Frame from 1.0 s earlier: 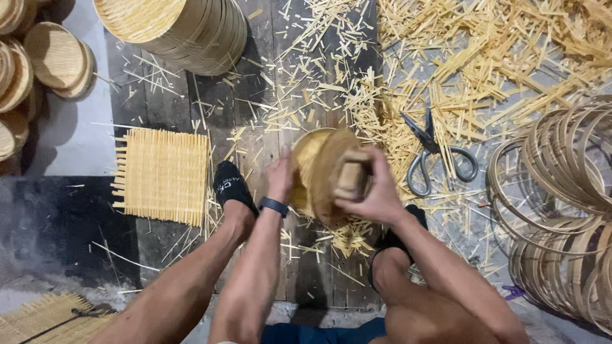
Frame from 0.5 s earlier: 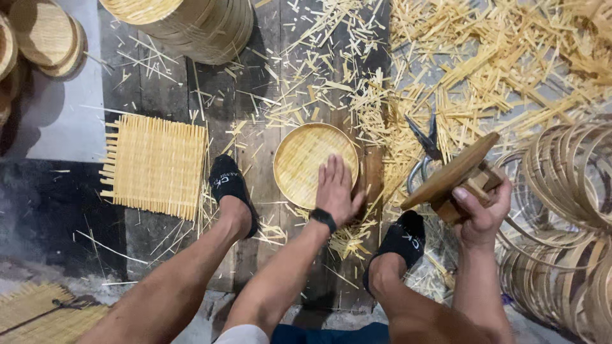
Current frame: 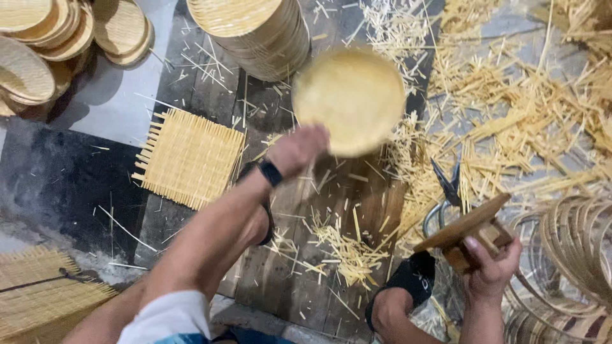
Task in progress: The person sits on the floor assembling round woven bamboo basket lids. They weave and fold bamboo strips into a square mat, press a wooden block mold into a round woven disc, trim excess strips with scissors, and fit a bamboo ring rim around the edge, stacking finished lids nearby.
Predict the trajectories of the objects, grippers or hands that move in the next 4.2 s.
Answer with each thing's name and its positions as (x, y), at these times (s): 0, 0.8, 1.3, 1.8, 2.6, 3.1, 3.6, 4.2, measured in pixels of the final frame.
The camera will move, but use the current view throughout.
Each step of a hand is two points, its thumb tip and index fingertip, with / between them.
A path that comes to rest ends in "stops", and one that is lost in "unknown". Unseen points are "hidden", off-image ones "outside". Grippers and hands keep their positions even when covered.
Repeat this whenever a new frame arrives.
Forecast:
round wooden mold with block handle: (468, 229) (452, 221) (409, 210) (416, 214) (406, 214) (360, 193) (358, 206) (358, 206)
round woven bamboo lid: (348, 101) outside outside outside outside stops
square woven bamboo mat: (190, 159) (190, 159) (190, 159) (190, 159) (190, 159) (190, 159) (190, 150) (326, 163)
left hand: (310, 146)/(321, 137) (247, 34)/(254, 28) (246, 29)/(261, 11) (241, 31)/(254, 11) (257, 44)/(256, 16) (330, 168)/(329, 160) (231, 176)/(213, 169) (322, 213)/(330, 205)
right hand: (473, 242)/(497, 226) (460, 240)/(484, 223) (422, 234)/(445, 204) (424, 239)/(446, 210) (425, 234)/(439, 206) (410, 201)/(403, 202) (424, 227)/(410, 228) (454, 212)/(428, 207)

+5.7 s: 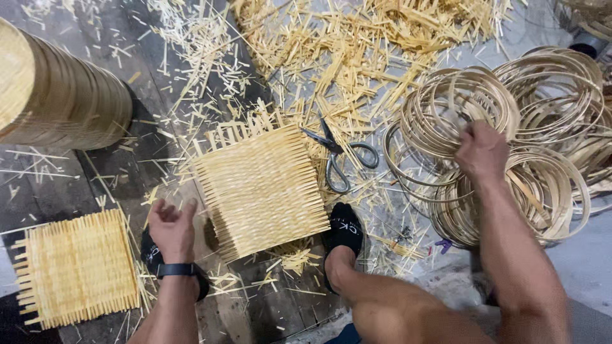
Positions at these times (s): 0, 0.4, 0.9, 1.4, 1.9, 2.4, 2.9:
bamboo ring rim: (461, 115) (441, 99) (450, 153) (325, 255) (303, 254) (266, 200) (270, 202)
thin bamboo ring: hidden (431, 106) (473, 150) stops
left hand: (195, 201)/(164, 197) (286, 157)/(287, 142) (282, 176)/(293, 171) (242, 202)/(250, 220) (225, 190)/(241, 223) (188, 165)/(202, 179) (197, 174)/(209, 185)
right hand: (461, 133)/(463, 135) (429, 167)/(429, 163) (461, 175)/(463, 163) (269, 214)/(279, 200) (257, 220)/(260, 205) (313, 136)/(296, 157) (305, 142)/(308, 163)

